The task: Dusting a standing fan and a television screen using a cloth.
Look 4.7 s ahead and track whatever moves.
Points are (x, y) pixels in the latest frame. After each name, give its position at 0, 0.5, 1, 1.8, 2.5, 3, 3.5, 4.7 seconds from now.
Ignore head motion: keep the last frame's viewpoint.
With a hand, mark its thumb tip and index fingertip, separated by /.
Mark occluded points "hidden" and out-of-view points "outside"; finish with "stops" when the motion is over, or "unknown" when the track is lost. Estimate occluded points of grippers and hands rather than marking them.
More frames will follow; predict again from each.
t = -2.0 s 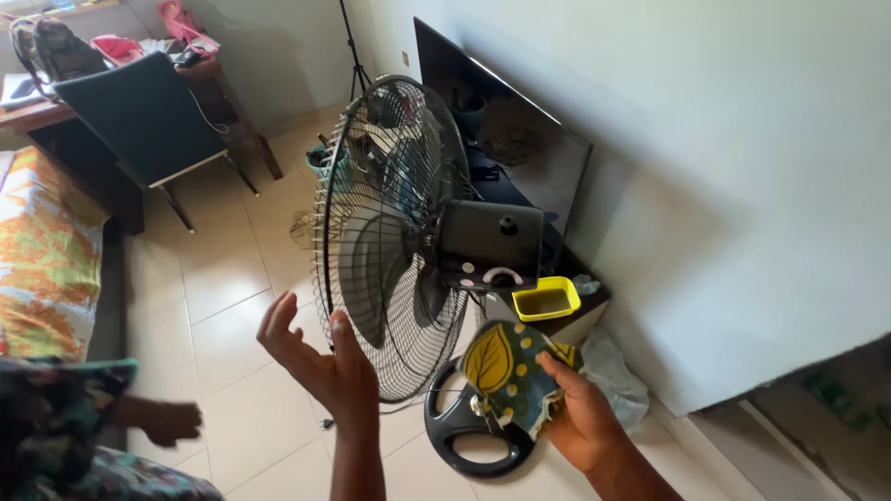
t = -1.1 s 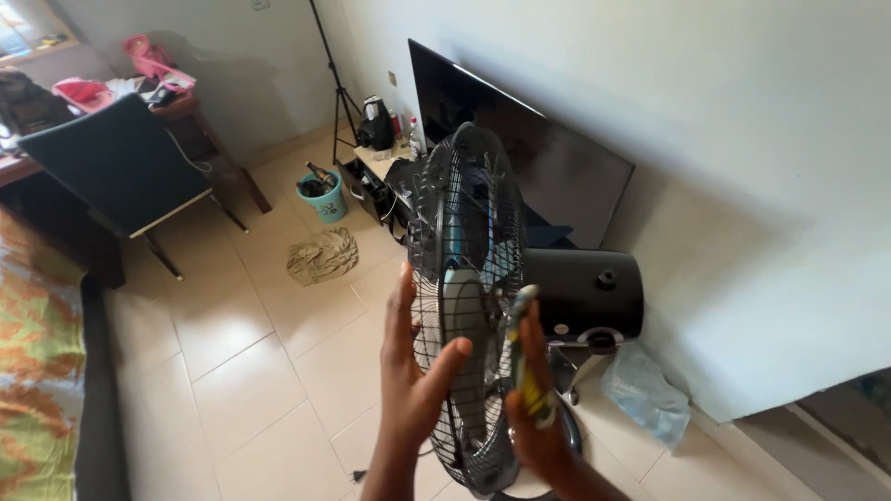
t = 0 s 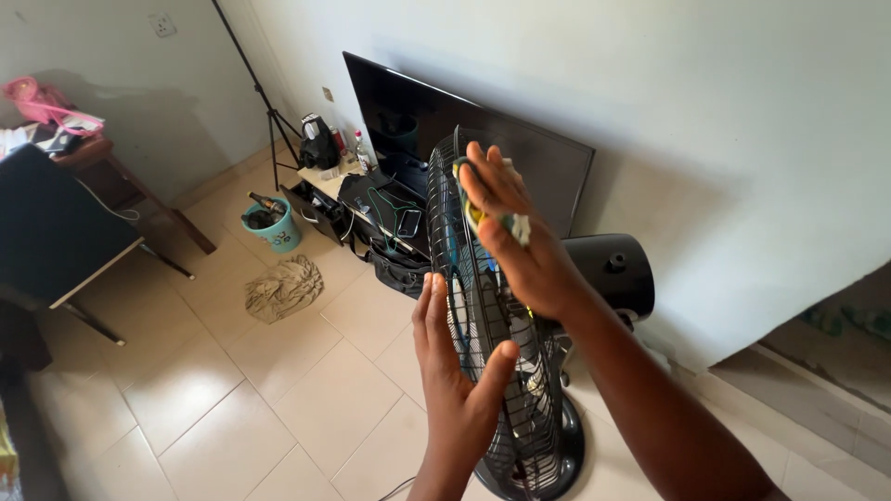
yellow and green patterned cloth: (490, 202) (517, 352) (523, 317) (523, 259) (494, 330) (422, 366) (424, 327) (431, 300)
black standing fan with blue blades: (494, 299) (502, 291) (512, 290) (475, 289) (487, 302) (487, 302) (487, 302) (478, 299)
left hand: (513, 342)/(439, 282) (449, 343)/(436, 286) (470, 340)/(456, 290) (435, 342)/(461, 295) (406, 350)/(419, 330) (394, 353)/(431, 358) (423, 343)/(429, 289) (418, 320)/(432, 281)
right hand: (484, 222)/(465, 167) (521, 450)/(487, 363) (511, 387)/(485, 325) (453, 305)/(455, 246) (464, 363)/(468, 317) (392, 372)/(405, 360) (524, 375)/(543, 349) (497, 381)/(541, 314)

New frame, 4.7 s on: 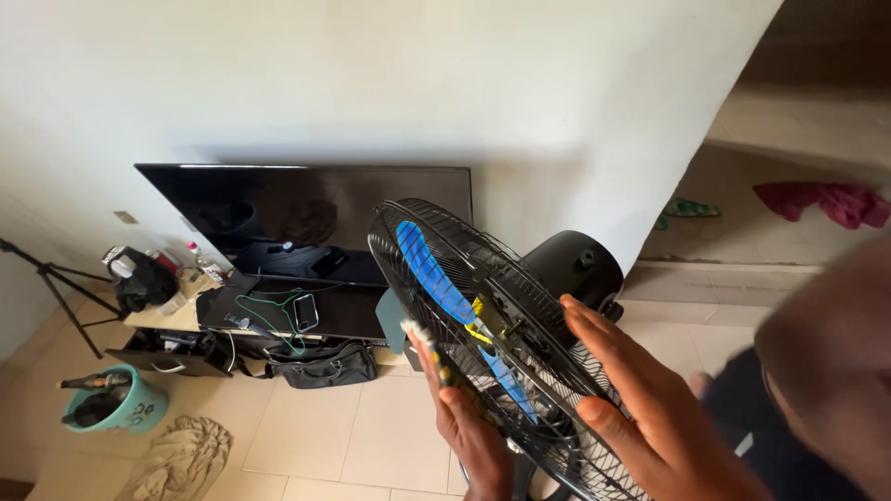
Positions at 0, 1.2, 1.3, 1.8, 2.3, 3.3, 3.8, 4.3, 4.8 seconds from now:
yellow and green patterned cloth: (434, 359) (464, 371) (456, 373) (384, 366) (454, 282) (450, 412) (389, 271) (404, 307) (446, 361)
black standing fan with blue blades: (512, 334) (497, 356) (491, 358) (494, 367) (514, 381) (509, 380) (508, 386) (496, 373) (510, 373)
left hand: (440, 389)/(418, 340) (478, 421)/(476, 385) (466, 424)/(467, 390) (353, 353)/(372, 349) (476, 356)/(489, 305) (431, 410)/(428, 396) (391, 290)/(386, 255) (428, 365)/(417, 319) (461, 410)/(455, 367)
right hand: (579, 400)/(576, 315) (605, 424)/(615, 345) (602, 428)/(610, 348) (616, 440)/(624, 364) (627, 452)/(633, 367) (605, 456)/(602, 357) (613, 460)/(607, 360) (610, 457)/(616, 372) (631, 467)/(649, 388)

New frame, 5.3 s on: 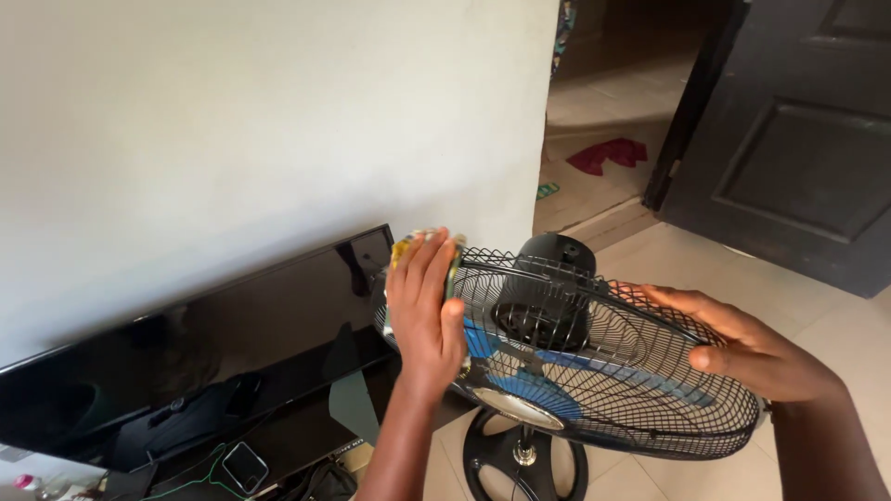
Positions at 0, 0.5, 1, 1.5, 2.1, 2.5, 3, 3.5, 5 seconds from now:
yellow and green patterned cloth: (425, 253) (422, 284) (393, 280) (423, 238) (506, 282) (425, 297) (379, 340) (448, 384) (479, 419)
black standing fan with blue blades: (554, 348) (552, 348) (546, 359) (547, 359) (546, 356) (537, 352) stops
left hand: (456, 295)/(449, 239) (466, 211)/(448, 242) (513, 243)/(500, 266) (420, 178)/(432, 224) (512, 303)/(512, 272) (418, 278)/(416, 268) (375, 345)/(370, 348) (453, 395)/(442, 381) (469, 438)/(478, 419)
right hand: (690, 351)/(659, 295) (681, 361)/(642, 297) (687, 371)/(649, 315) (679, 367)/(637, 309) (673, 371)/(629, 308) (651, 361)/(611, 297) (660, 360)/(626, 301) (655, 361)/(624, 299) (650, 359)/(622, 298)

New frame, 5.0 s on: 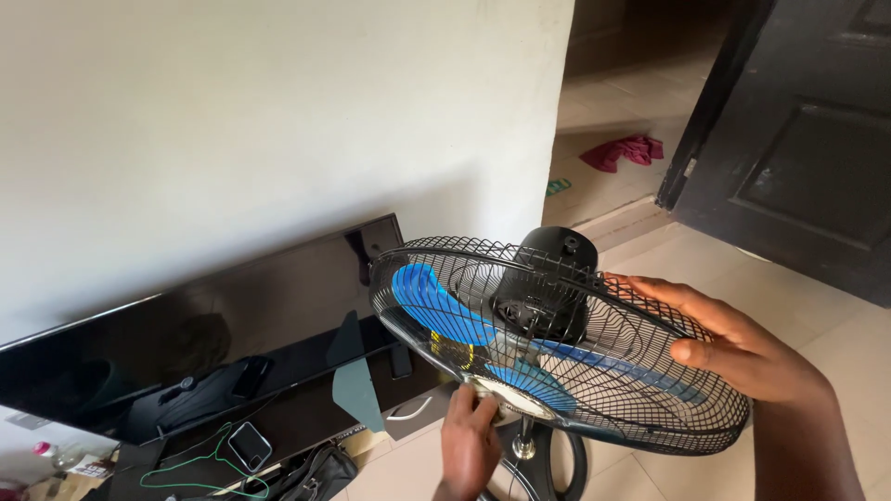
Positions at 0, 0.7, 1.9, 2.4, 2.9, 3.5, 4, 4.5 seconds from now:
yellow and green patterned cloth: (493, 404) (512, 414) hidden (499, 459) (484, 471) (504, 472) (582, 487) outside
left hand: (482, 422)/(492, 404) (489, 392)/(480, 384) (486, 441)/(488, 431) (467, 422)/(482, 389) (469, 425)/(478, 404) (493, 438)/(492, 418) (553, 446)/(543, 426) (659, 490)/(645, 464)
right hand: (670, 346)/(642, 286) (685, 340)/(653, 281) (679, 344)/(649, 281) (686, 342)/(659, 273) (730, 345)/(734, 325) (511, 473)/(528, 417) (603, 474)/(591, 453) (701, 499)/(689, 479)

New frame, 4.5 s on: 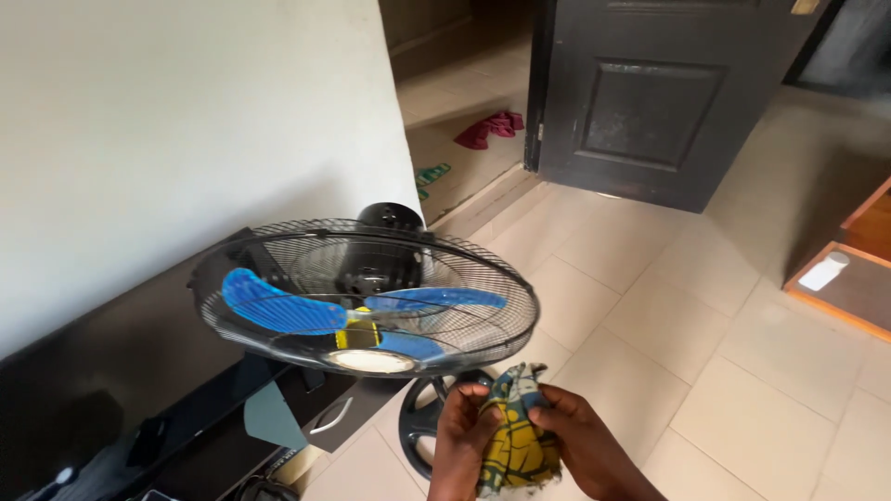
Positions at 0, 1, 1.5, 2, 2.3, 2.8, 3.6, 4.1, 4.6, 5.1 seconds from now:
yellow and green patterned cloth: (515, 434) (512, 313) (430, 330) (401, 358) (395, 394) (485, 314) (503, 248) (472, 247) (537, 247) (504, 261)
black standing fan with blue blades: (368, 298) (371, 307) (367, 304) (373, 298) (376, 300) (369, 299) (406, 281) (441, 272) (443, 275) (426, 288)
left hand: (498, 411)/(486, 393) (397, 272)/(394, 232) (384, 253)/(387, 244) (394, 250)/(397, 241) (399, 252)/(405, 241) (423, 272)/(435, 261) (484, 267)/(485, 249) (511, 259)/(514, 241) (510, 263)/(513, 242) (498, 278)/(508, 259)
right hand: (537, 407)/(533, 394) (533, 324)/(516, 303) (437, 350)/(429, 324) (417, 397)/(407, 367) (428, 423)/(412, 399) (494, 347)/(488, 318) (532, 267)/(505, 251) (495, 265)/(485, 265) (547, 250)/(533, 247) (521, 264)/(502, 258)

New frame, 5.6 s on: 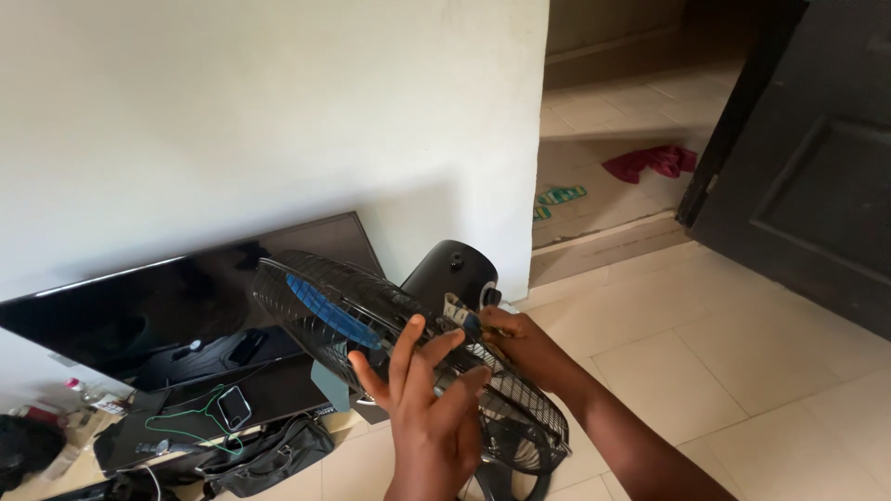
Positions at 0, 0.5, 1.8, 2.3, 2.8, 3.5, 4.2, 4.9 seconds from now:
yellow and green patterned cloth: (464, 317) (485, 315) (480, 309) (493, 320) (547, 375) (513, 332) (494, 336) (495, 269)
black standing fan with blue blades: (411, 354) (442, 346) (497, 321) (508, 320) (506, 337) (511, 349) (461, 334) (486, 308)
left hand: (463, 395)/(484, 379) (490, 390)/(508, 371) (517, 347)/(464, 322) (525, 354)/(476, 331) (518, 371)/(463, 341) (544, 365)/(437, 361) (510, 366)/(415, 365) (514, 338)/(461, 339)
right hand: (481, 336)/(467, 332) (495, 336)/(488, 335) (496, 314)/(489, 311) (511, 324)/(498, 320) (561, 373)/(554, 372) (534, 341)/(520, 327) (522, 361)/(506, 352) (510, 278)/(501, 263)

